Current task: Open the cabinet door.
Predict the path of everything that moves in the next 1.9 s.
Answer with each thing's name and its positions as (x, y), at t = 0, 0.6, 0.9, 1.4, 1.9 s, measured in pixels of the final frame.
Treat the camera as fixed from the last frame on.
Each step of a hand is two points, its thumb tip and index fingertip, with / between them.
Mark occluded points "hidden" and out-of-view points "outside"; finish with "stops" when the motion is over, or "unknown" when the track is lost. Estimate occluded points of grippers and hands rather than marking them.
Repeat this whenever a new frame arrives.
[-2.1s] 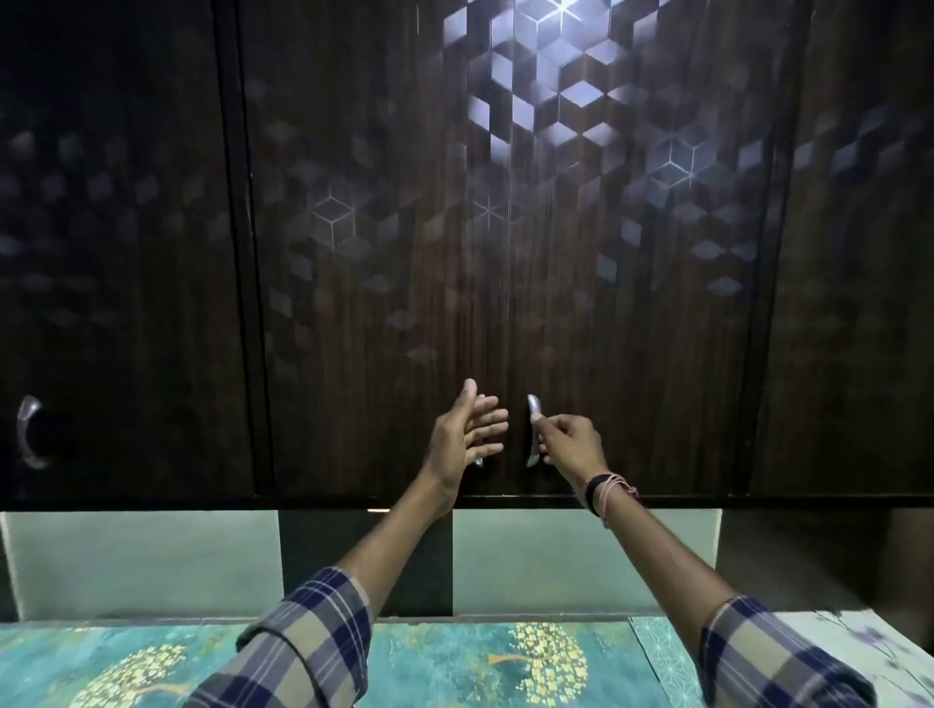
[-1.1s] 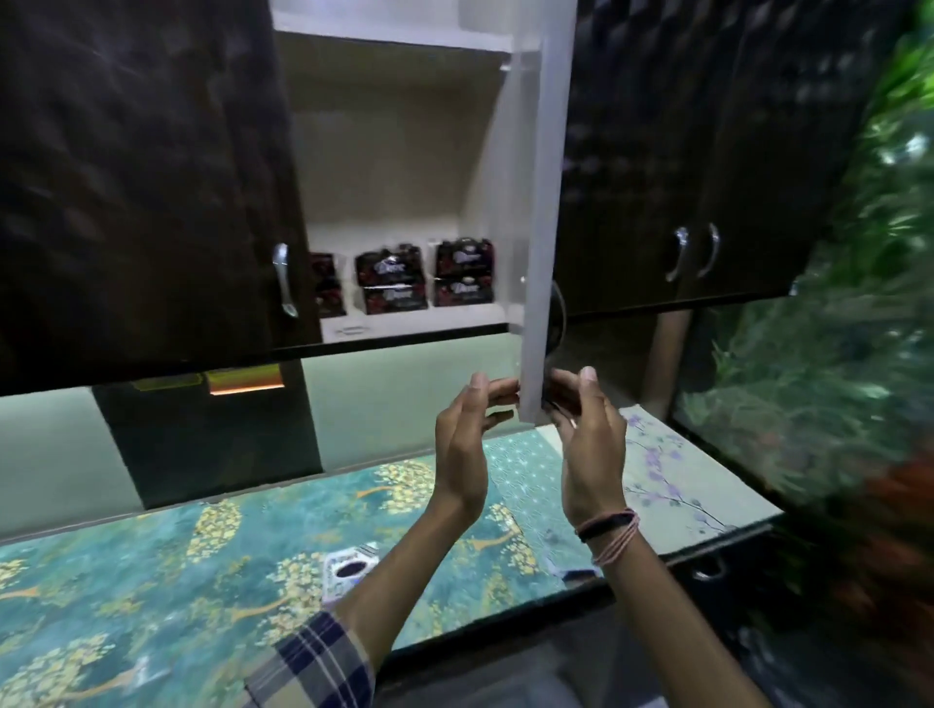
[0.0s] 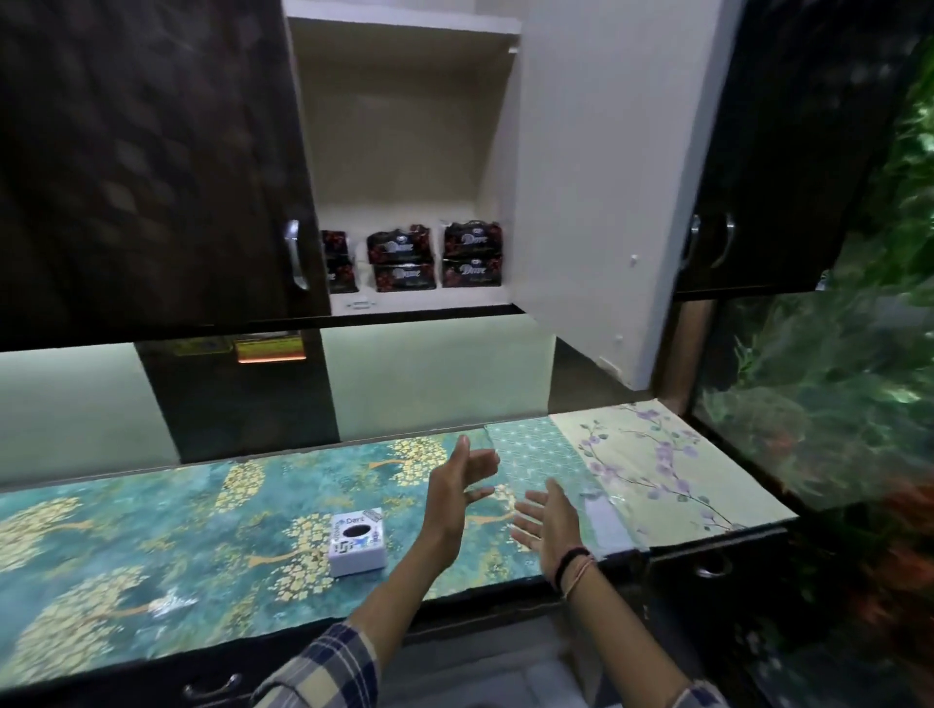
dark wooden cabinet door: (182, 168) (182, 168) (169, 153) (120, 215) outside
left hand: (466, 440)/(499, 460) (240, 244)/(270, 253) (258, 243)/(295, 250) (132, 360)/(186, 337) outside
right hand: (542, 479)/(517, 497) (338, 271)/(328, 271) (324, 271)/(299, 270) (244, 322)/(236, 329) outside

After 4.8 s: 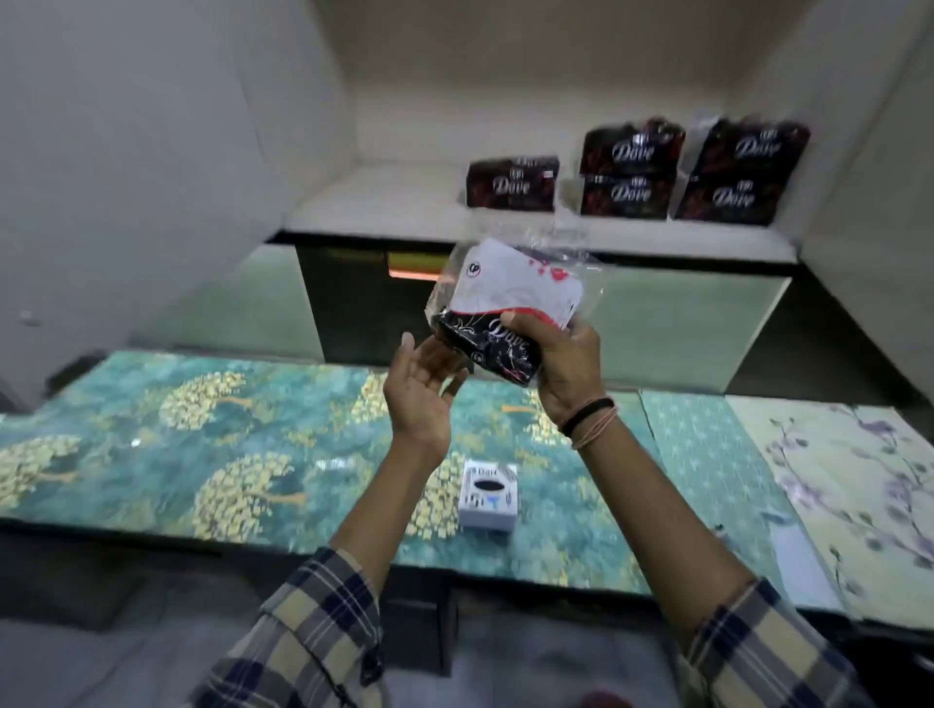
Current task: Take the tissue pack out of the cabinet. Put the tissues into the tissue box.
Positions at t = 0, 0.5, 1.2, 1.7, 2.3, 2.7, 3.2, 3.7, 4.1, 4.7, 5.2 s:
black and clear Dove tissue wrapper: (511, 309) (460, 434) (436, 444) (411, 451) (401, 476) stops
stack of white tissues: (518, 292) (466, 419) (434, 411) (465, 396) (404, 438) (410, 433) (416, 421) (416, 421) (416, 421) (416, 421) (419, 431)
white Dart tissue box: (489, 493) (489, 493) (489, 493) (489, 493) (489, 493) (489, 493) (490, 456) (498, 457) (487, 493) (489, 482) (489, 482)
square grey tissue box base: hidden hidden hidden hidden hidden hidden (468, 458) (464, 455) (454, 462) (474, 450) (499, 449)
left hand: (415, 338)/(443, 343) (452, 447)/(451, 445) (425, 439)/(428, 441) (392, 447)/(393, 449) (369, 434)/(374, 451) (409, 439)/(417, 462) (469, 428)/(471, 437) (460, 429)/(472, 443) (454, 437)/(464, 447) (445, 418)/(466, 431) (405, 451)/(408, 451)
right hand: (504, 324)/(521, 308) (533, 404)/(536, 403) (438, 445)/(458, 456) (483, 425)/(491, 430) (414, 469)/(419, 475) (453, 448)/(464, 446) (482, 443)/(498, 438) (501, 444)/(496, 447) (516, 498)/(502, 499) (494, 449)/(497, 459) (518, 446)/(523, 443)

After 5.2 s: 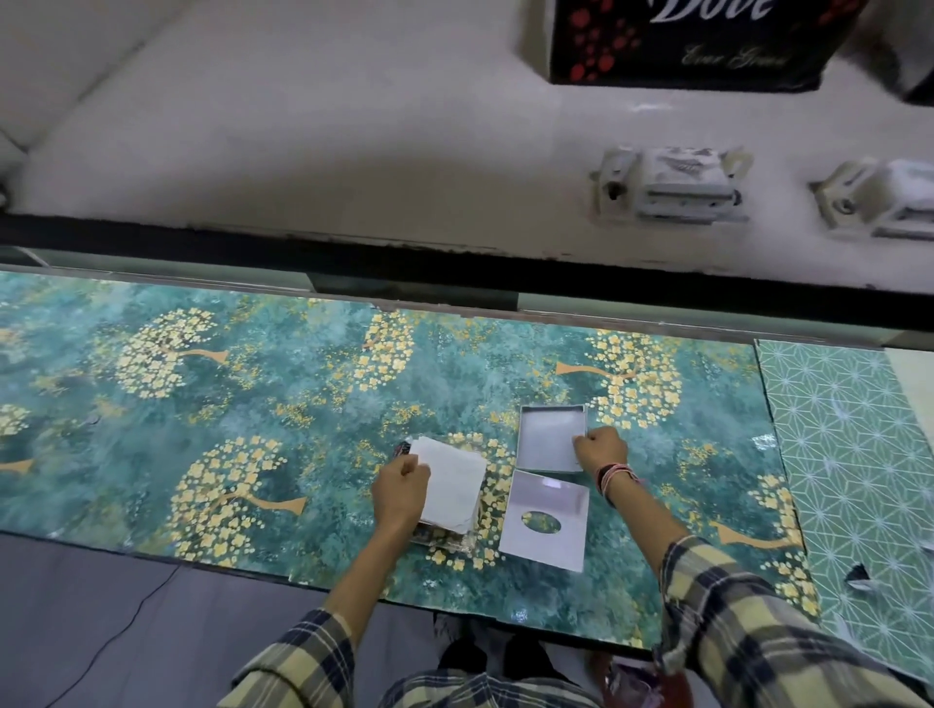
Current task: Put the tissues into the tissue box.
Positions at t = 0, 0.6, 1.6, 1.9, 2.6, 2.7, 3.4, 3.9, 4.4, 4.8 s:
stack of white tissues: (442, 483) (434, 480) (484, 466) (512, 489) (548, 516) (548, 515) (549, 514) (545, 518) stops
left hand: (425, 469)/(429, 464) (435, 478)/(422, 485) (475, 436)/(480, 448) (505, 451)/(500, 457) (532, 501)/(525, 501) (531, 500)/(522, 495) (538, 541)/(545, 504) (537, 537)/(543, 505) (528, 519)/(522, 506) (536, 485)/(530, 493)
right hand: (581, 444)/(592, 452) (467, 504)/(457, 492) (552, 429)/(502, 443) (544, 447)/(520, 462) (562, 507)/(570, 517) (563, 507)/(573, 516) (560, 537)/(560, 500) (563, 541)/(557, 506) (586, 462)/(592, 466) (590, 448)/(598, 462)

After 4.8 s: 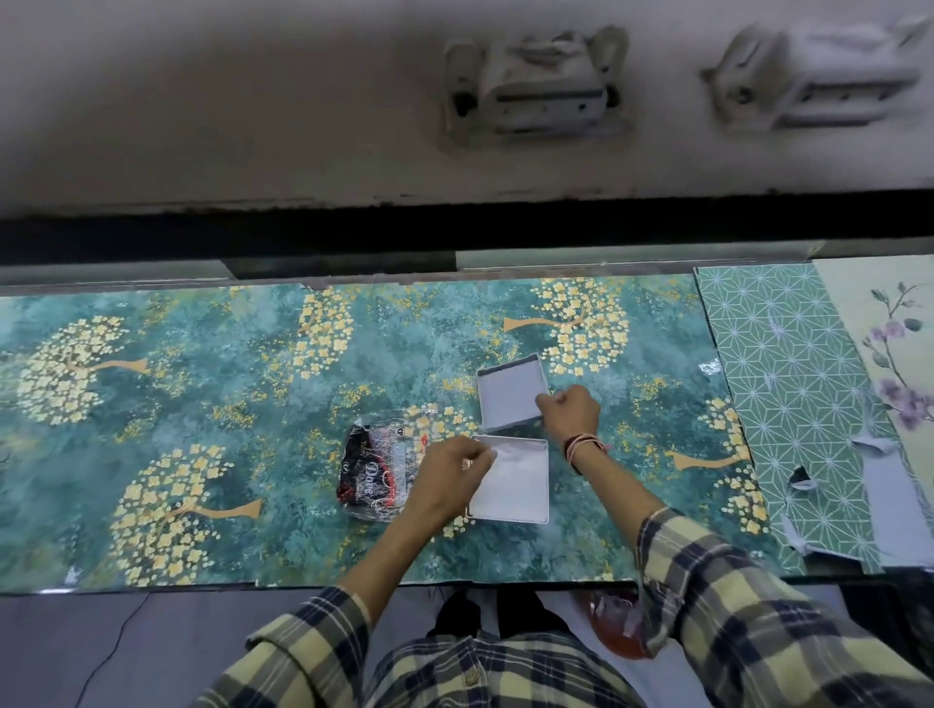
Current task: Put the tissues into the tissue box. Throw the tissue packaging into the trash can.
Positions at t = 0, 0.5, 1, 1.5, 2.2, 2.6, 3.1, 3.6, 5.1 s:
stack of white tissues: (509, 479) (509, 479) hidden hidden hidden hidden hidden (517, 480) (500, 440)
white Dart tissue box: (509, 480) (509, 480) (509, 480) (509, 480) (509, 480) (504, 486) (533, 426) (521, 482) (500, 441)
square grey tissue box base: (514, 393) (507, 418) (512, 474) (510, 476) (504, 480) (505, 481) hidden hidden hidden
left hand: (492, 449)/(488, 456) (481, 407)/(496, 415) (469, 479)/(469, 483) (472, 473)/(467, 484) (466, 473)/(470, 465) (463, 475)/(464, 477) (479, 479)/(492, 463) (485, 443)/(497, 451) (391, 471)/(367, 451)
right hand: (544, 401)/(553, 414) (524, 436)/(539, 421) (543, 479)/(545, 488) (543, 483)/(547, 503) (534, 487)/(542, 511) (532, 490)/(543, 487) (572, 407)/(560, 418) (526, 428)/(524, 424) (537, 434)/(536, 430)

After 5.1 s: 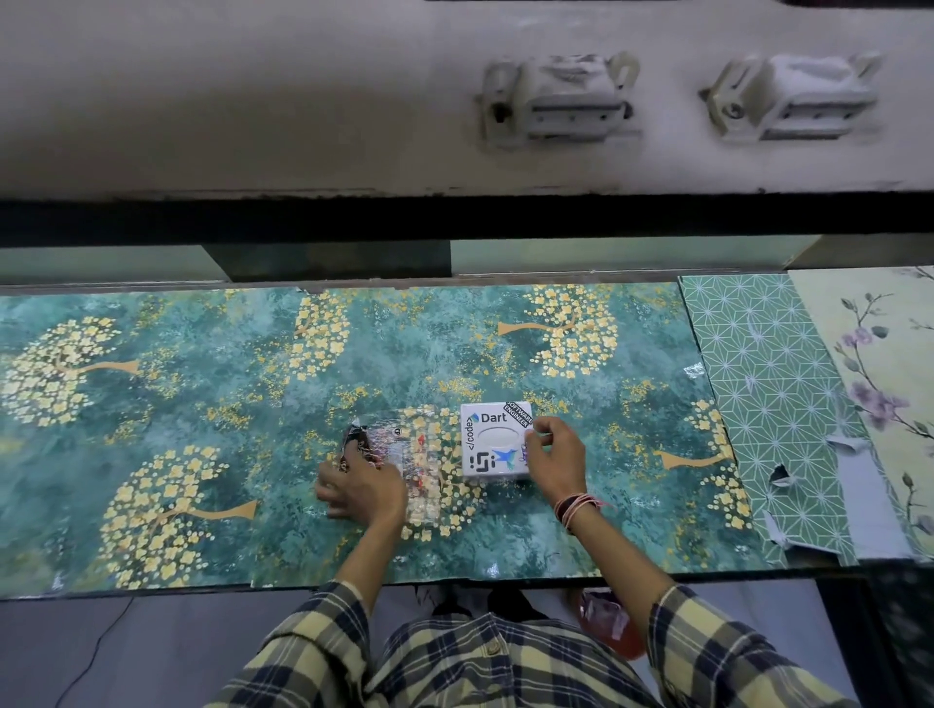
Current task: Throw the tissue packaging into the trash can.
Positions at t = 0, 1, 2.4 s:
black and clear Dove tissue wrapper: (391, 467) (503, 521) (615, 617)
left hand: (388, 471)/(365, 450) (474, 506)/(484, 495) (592, 603)/(598, 598)
right hand: (532, 432)/(532, 429) (522, 538)/(499, 540) (620, 636)/(630, 638)

